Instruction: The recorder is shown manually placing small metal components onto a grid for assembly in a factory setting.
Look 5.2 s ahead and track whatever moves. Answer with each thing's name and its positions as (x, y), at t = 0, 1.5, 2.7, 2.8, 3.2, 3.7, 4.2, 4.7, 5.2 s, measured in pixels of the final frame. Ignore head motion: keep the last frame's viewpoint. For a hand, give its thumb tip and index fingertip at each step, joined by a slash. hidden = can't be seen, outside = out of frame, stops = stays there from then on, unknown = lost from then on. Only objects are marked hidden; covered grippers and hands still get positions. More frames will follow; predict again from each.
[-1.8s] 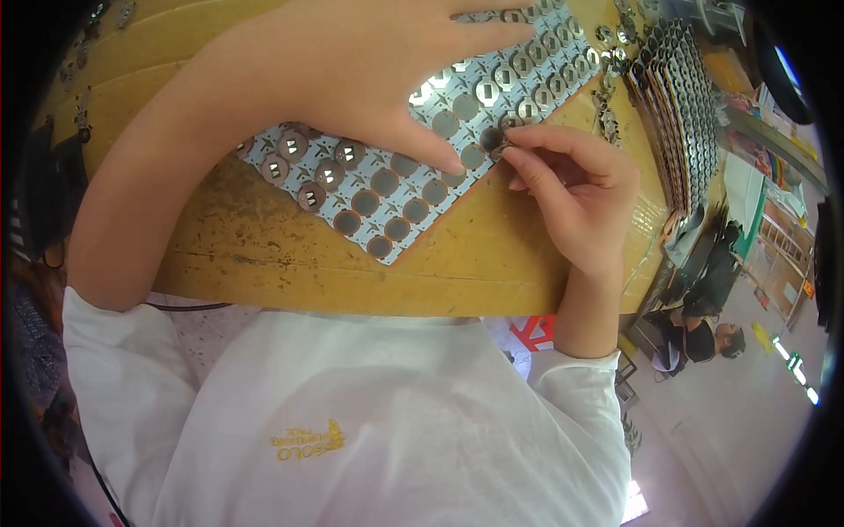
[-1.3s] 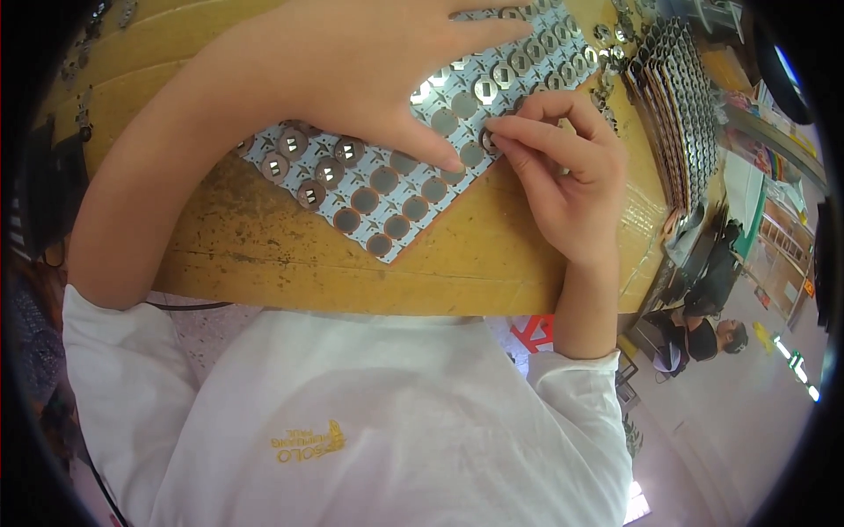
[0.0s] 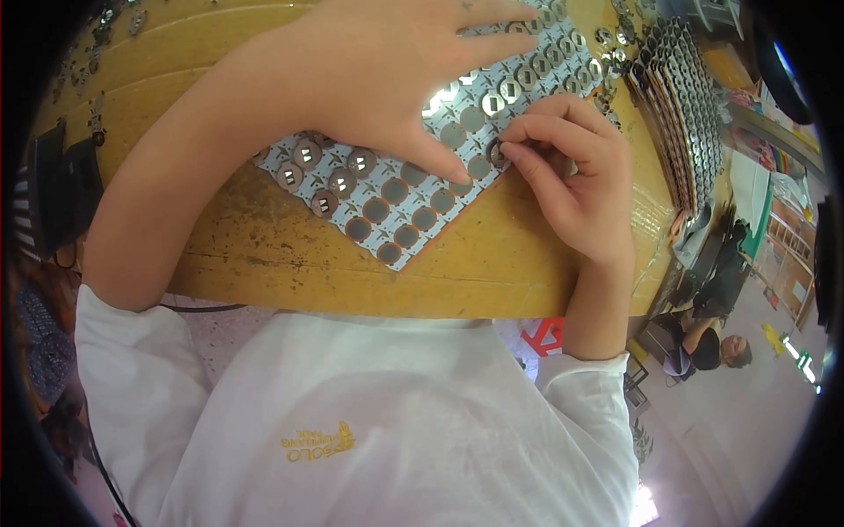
white circuit board panel with round pads: (427, 132) (442, 96) (441, 123) (438, 128) (444, 127) (443, 126) (442, 113) (445, 111) (433, 112)
left hand: (474, 164)/(535, 32) (444, 136)/(540, 33) (477, 119)/(559, 33) (486, 111)/(579, 60) (471, 145)/(528, 70) (483, 116)/(563, 40) (482, 175)/(554, 54) (447, 159)/(548, 57) (491, 94)/(580, 65)
right hand: (518, 148)/(515, 135) (594, 102)/(607, 93) (504, 143)/(501, 121) (498, 152)/(498, 133) (500, 140)/(501, 124) (506, 135)/(495, 114) (617, 98)/(621, 83) (617, 106)/(622, 99) (581, 113)/(586, 93)

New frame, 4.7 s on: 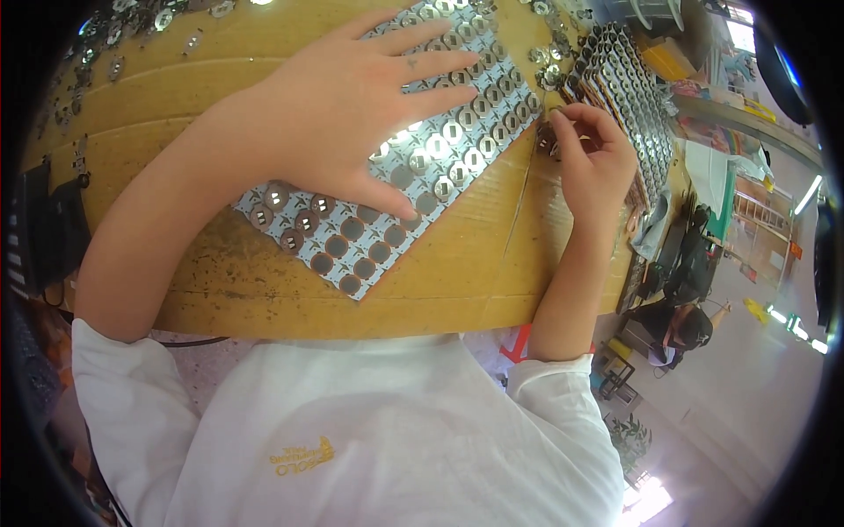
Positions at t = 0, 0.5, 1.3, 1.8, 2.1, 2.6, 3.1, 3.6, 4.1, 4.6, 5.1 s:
round metal battery clip: hidden (503, 130) (410, 181) stops
round metal battery clip: hidden hidden hidden hidden hidden hidden hidden (573, 109) (405, 194) (400, 201) (401, 204)
left hand: (397, 191)/(481, 86) (433, 126)/(503, 93) (417, 136)/(500, 87) (420, 204)/(494, 85) (412, 135)/(493, 88) (413, 208)/(485, 78) (387, 196)/(473, 90) (437, 123)/(515, 99) (394, 217)/(502, 89) (401, 139)/(515, 117) (386, 204)/(480, 95)
right hand: (556, 119)/(561, 111) (516, 133)/(519, 114) (432, 180)/(426, 170) (427, 175)/(425, 162) (427, 175)/(421, 162) (435, 175)/(423, 162) (566, 116)/(569, 108) (571, 115)/(581, 100) (419, 205)/(410, 185) (415, 203)/(409, 193) (419, 204)/(412, 197)

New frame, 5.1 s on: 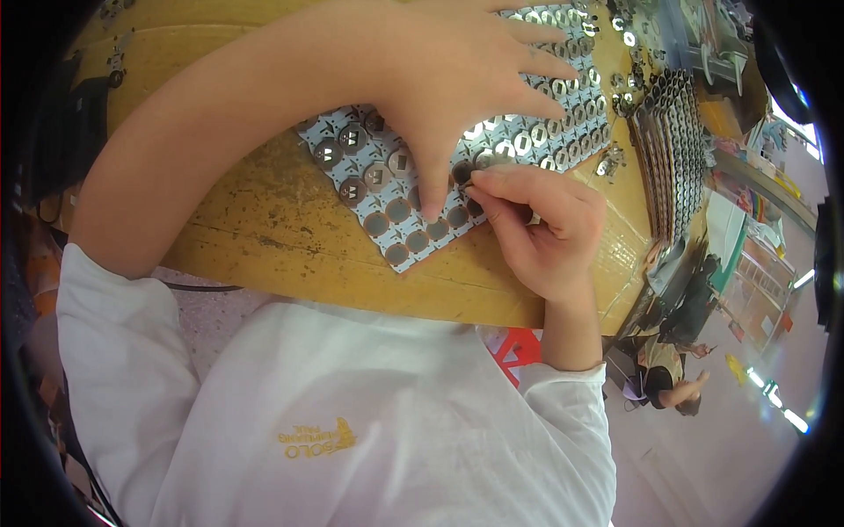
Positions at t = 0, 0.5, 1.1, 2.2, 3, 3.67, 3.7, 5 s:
round metal battery clip: hidden hidden hidden hidden (611, 152) (556, 165) (558, 167) (431, 224)
left hand: (447, 179)/(558, 99) (434, 193)/(546, 109) unknown
right hand: (487, 187)/(486, 178) (483, 180)/(476, 155) (482, 179)/(478, 160) (597, 183)/(613, 169) (609, 163)/(612, 153) (553, 174)/(553, 157) (564, 170)/(565, 153) (456, 227)/(453, 226)

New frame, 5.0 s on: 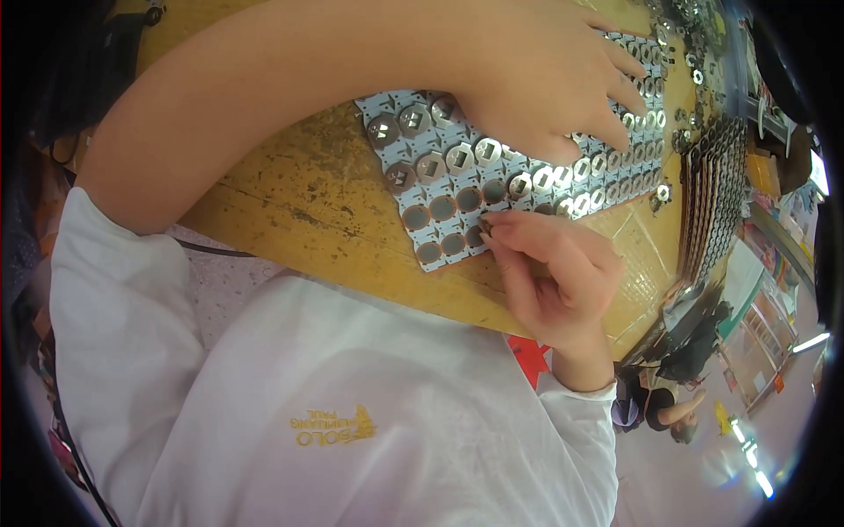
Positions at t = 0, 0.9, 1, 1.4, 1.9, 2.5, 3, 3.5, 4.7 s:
round metal battery clip: (487, 228) (496, 207) (497, 203) (493, 194) (500, 184) stops
round metal battery clip: hidden hidden hidden hidden hidden (661, 185) (595, 232) (556, 216) (547, 206)
left hand: (581, 151)/(633, 145) (580, 143)/(619, 135) (579, 140)/(618, 134) (579, 149)/(607, 135) (575, 137)/(620, 129) (557, 117)/(613, 123) (583, 130)/(630, 125) stops
right hand: (504, 233)/(506, 233) (510, 220)/(515, 209) (511, 218)/(514, 204) (517, 197)/(512, 174) (541, 195)/(548, 174) (661, 197)/(671, 184) (603, 231)/(608, 216) (566, 218)/(569, 205) (564, 212)/(566, 195)

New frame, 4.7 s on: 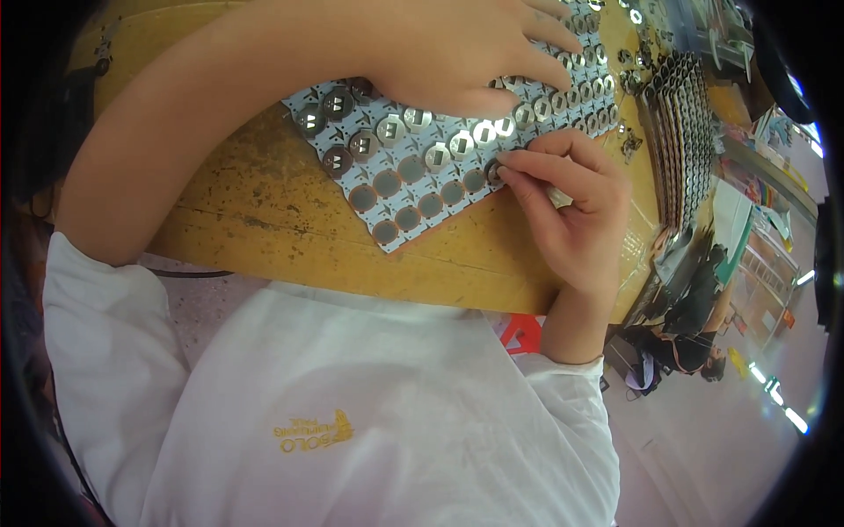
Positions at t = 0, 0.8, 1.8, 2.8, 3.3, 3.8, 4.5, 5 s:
round metal battery clip: hidden hidden (588, 141) (474, 193) (470, 187) (474, 181) stops
left hand: (517, 92)/(565, 75) (491, 81)/(554, 76) (510, 100)/(576, 79) (515, 82)/(566, 68) (513, 91)/(569, 76) (516, 99)/(573, 81) (489, 74)/(551, 71) (490, 75)/(551, 70)
right hand: (518, 175)/(514, 157) (646, 152)/(656, 145) (586, 151)/(591, 126) (494, 195)/(493, 182) (485, 182)/(492, 168) (488, 180)/(487, 171) (642, 135)/(647, 127) (629, 133)/(636, 118)

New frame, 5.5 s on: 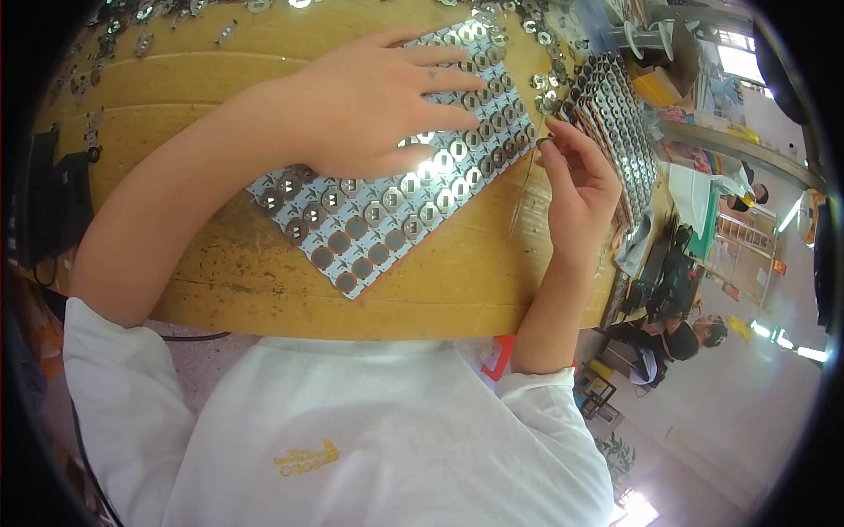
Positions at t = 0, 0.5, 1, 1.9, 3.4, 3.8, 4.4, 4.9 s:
white circuit board panel with round pads: (398, 157) (400, 158) (401, 159) (398, 161) (405, 149) (419, 131) (421, 96) (417, 101)
round metal battery clip: (444, 200) (444, 200) (444, 200) (444, 200) (444, 200) (444, 200) (427, 164) (432, 159)
round metal battery clip: (429, 213) (429, 213) (429, 213) (429, 213) (429, 213) (429, 213) (409, 173) (415, 168)
round metal battery clip: (411, 227) (411, 227) (411, 227) (411, 227) (411, 227) (411, 227) (390, 183) (396, 179)
round metal battery clip: (543, 142) (523, 147) (492, 193) (408, 243) (392, 235) (392, 235) (364, 192) (373, 188)
round metal battery clip: hidden hidden hidden hidden (565, 146) (566, 136) (543, 135) (534, 123)
right hand: (546, 144)/(552, 121) (529, 151)/(534, 139) (495, 201)/(495, 177) (422, 241)/(419, 231) (571, 152)/(580, 139) (571, 143)/(573, 136) (555, 142)/(555, 133) (544, 134)/(543, 120)

